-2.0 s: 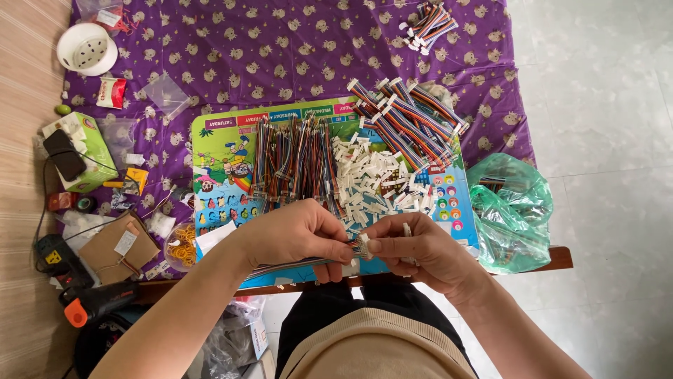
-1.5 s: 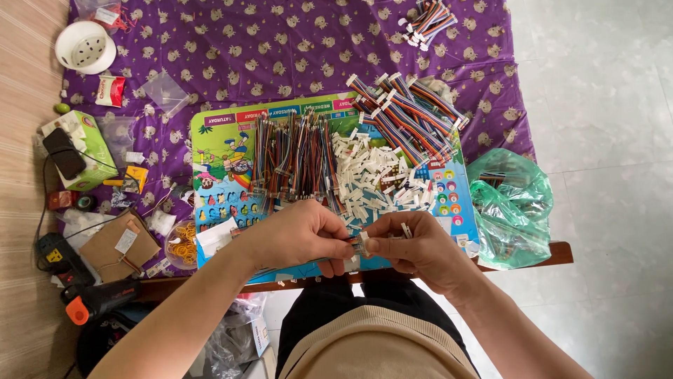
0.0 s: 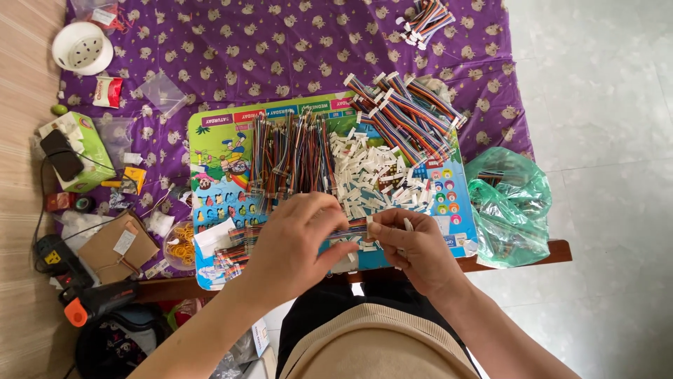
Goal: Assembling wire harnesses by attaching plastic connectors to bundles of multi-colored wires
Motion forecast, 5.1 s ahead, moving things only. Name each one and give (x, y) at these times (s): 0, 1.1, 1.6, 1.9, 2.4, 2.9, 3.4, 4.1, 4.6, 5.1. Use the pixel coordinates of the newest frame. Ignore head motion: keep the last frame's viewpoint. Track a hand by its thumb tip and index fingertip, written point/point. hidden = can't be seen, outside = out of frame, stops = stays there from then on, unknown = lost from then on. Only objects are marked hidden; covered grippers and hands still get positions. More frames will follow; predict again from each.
multi-colored wire bundle: (342, 231) (259, 232) (259, 223) (259, 223) (259, 223) (259, 223) (259, 223) hidden hidden hidden
multi-colored wire bundle: hidden hidden (262, 156) (255, 154) (332, 175) (330, 176) (340, 184) (327, 214) (337, 278) (340, 273)
handful of white plastic connectors: (406, 230) (389, 236) (392, 237) (378, 238) hidden hidden hidden hidden hidden hidden
left hand: (351, 242)/(345, 227) (297, 232)/(291, 234) (256, 172)/(252, 176) (245, 165)/(241, 162) (339, 217)/(350, 217) (357, 219)/(364, 204) (368, 222)/(385, 225) (299, 167)/(314, 159) (384, 238)/(384, 254) (380, 235)/(380, 253)
right hand: (370, 230)/(367, 223) (376, 205)/(372, 218) (378, 209)/(364, 211) (360, 210)/(347, 215) (344, 226)/(336, 223) (350, 229)/(344, 228) (361, 242)/(356, 246) (355, 262)/(347, 272) (376, 207)/(374, 233) (373, 220)/(368, 226)

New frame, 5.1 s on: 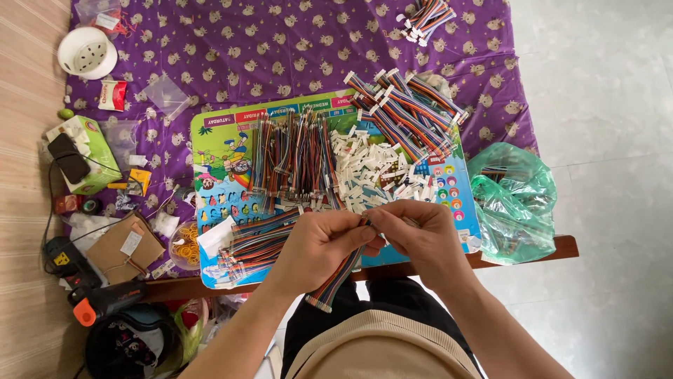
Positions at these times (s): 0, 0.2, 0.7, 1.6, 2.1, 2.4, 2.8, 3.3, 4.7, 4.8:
multi-colored wire bundle: (341, 270) (343, 269) (337, 268) (336, 272) (327, 268) (345, 269) (320, 267) (313, 271) stops
handful of white plastic connectors: hidden hidden (402, 250) (396, 255) (392, 235) (393, 225) (385, 246) (410, 253) (394, 236) (393, 239)
left hand: (379, 230)/(380, 248) (376, 230)/(384, 241) (370, 230)/(374, 231) (367, 240)/(374, 238) (355, 235)/(361, 236) (371, 240)/(377, 241) (368, 250)/(374, 253) (362, 270)/(362, 276) (358, 255)/(357, 261) (357, 258)/(357, 266)
right hand: (373, 216)/(368, 222) (377, 212)/(368, 221) (380, 211)/(378, 232) (378, 218)/(370, 236) (406, 216)/(376, 199) (389, 205)/(372, 192) (374, 223)/(364, 219) (379, 250)/(373, 243) (365, 245)/(366, 244) (363, 245)/(364, 244)

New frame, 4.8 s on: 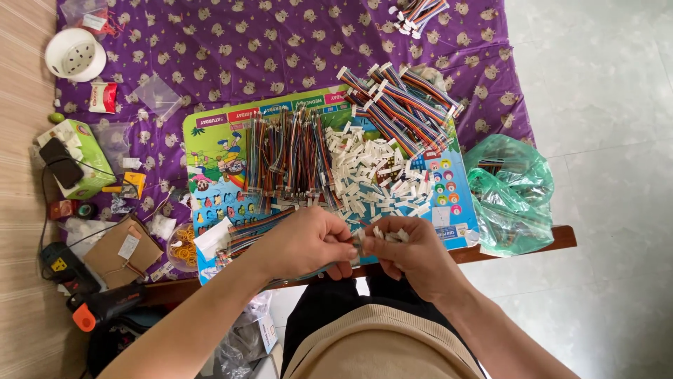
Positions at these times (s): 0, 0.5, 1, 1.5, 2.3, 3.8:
multi-colored wire bundle: (310, 268) (315, 268) (330, 242) (334, 237) (316, 241) (265, 226)
handful of white plastic connectors: (391, 235) (387, 243) (394, 229) (390, 231) (396, 255) (386, 241)
left hand: (355, 255)/(356, 264) (343, 257)/(349, 275) (356, 241)/(351, 263) (350, 240)/(343, 254) (356, 237)/(352, 234) (253, 186)/(249, 188)
right hand: (361, 242)/(362, 241) (362, 247)/(357, 246) (368, 239)/(368, 234) (366, 235)/(363, 229) (370, 225)/(363, 224) (368, 213)/(359, 218)

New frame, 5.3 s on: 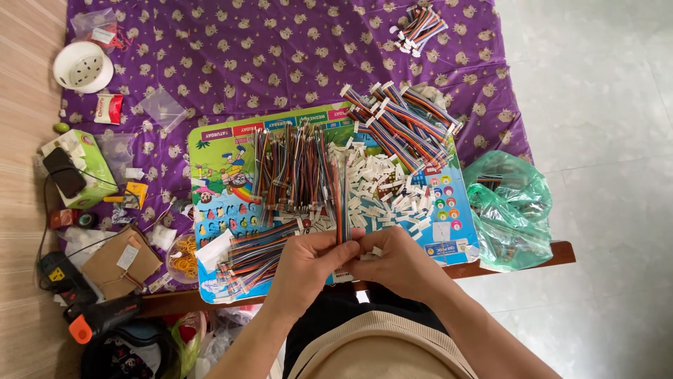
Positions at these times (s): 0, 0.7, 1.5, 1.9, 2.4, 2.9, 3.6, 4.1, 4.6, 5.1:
multi-colored wire bundle: (341, 200) (348, 256) (350, 271) (349, 278) (343, 279) (339, 284) (332, 296) (318, 291) (319, 299) (305, 295)
handful of white plastic connectors: (374, 251) (409, 229) (411, 246) (411, 244) (409, 236) (402, 247) (400, 238) (393, 263) (405, 271) (412, 267)
left hand: (357, 247)/(366, 239) (364, 211)/(372, 221) (373, 246)/(382, 253) (373, 250)/(378, 262) (366, 252)/(369, 256) (360, 251)/(369, 262) (368, 256)/(377, 267) (352, 255)/(357, 271) (365, 282)/(365, 289) (361, 284)/(360, 292)
right hand: (350, 265)/(353, 275) (362, 234)/(357, 219) (379, 217)/(365, 230) (371, 227)/(361, 232) (371, 229)/(363, 229) (368, 226)/(362, 236) (353, 228)/(350, 238) (379, 241)/(362, 226) (371, 266)/(363, 258) (378, 268)/(367, 259)

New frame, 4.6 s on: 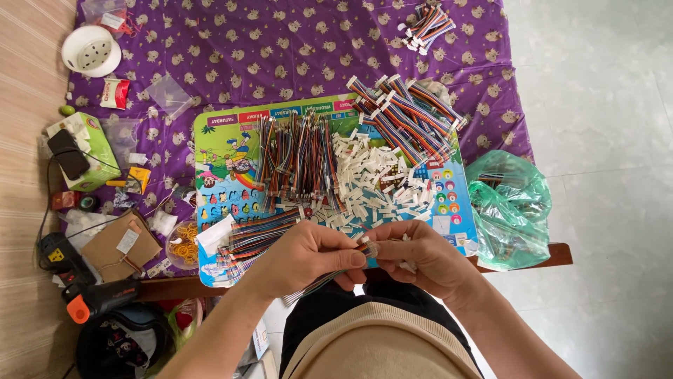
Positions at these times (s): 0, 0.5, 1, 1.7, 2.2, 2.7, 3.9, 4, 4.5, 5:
multi-colored wire bundle: (321, 278) (310, 271) (303, 272) (302, 269) (297, 273) (296, 275) (308, 254) (315, 241) (326, 228) (266, 232)
handful of white plastic connectors: (406, 256) (414, 251) (410, 252) (403, 243) (403, 256) (402, 253) (384, 245) (386, 237) (387, 231) (403, 238)
left hand: (367, 262)/(367, 269) (364, 262)/(362, 270) (358, 263)/(358, 267) (353, 268)/(354, 270) (354, 269)/(358, 271) (353, 270)/(355, 271) (345, 251)/(333, 273) (347, 242)/(329, 263) (349, 234)/(338, 246) (292, 221)/(290, 227)
right hand: (373, 250)/(365, 242) (380, 251)/(369, 242) (375, 253)/(366, 244) (372, 260)/(365, 250) (369, 262)/(362, 253) (364, 256)/(360, 251) (351, 251)/(353, 250) (354, 242)/(355, 242) (358, 236)/(356, 229) (389, 200)/(380, 213)

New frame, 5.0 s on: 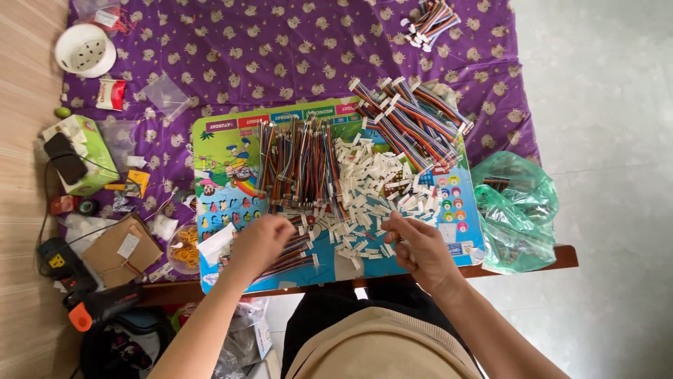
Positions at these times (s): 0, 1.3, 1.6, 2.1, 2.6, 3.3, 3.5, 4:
multi-colored wire bundle: (268, 244) (250, 250) (250, 250) hidden hidden hidden hidden hidden
multi-colored wire bundle: hidden (346, 167) (349, 183) (341, 224) (354, 282) (342, 286) (344, 281) (341, 278)
handful of white plastic connectors: (408, 251) (368, 245) hidden hidden hidden hidden hidden (402, 252)
left hand: (294, 230)/(292, 236) (335, 220)/(347, 206) (364, 229)/(379, 216) (327, 175)/(340, 170) (391, 247)/(387, 270) (383, 249)/(385, 257) (379, 246)/(383, 254) (375, 241)/(384, 244)
right hand: (394, 212)/(385, 224) (349, 215)/(342, 229) (362, 241)/(365, 256) (363, 275)/(384, 303) (376, 219)/(371, 229) (364, 218)/(362, 226) (364, 216)/(356, 225) (380, 214)/(379, 237)

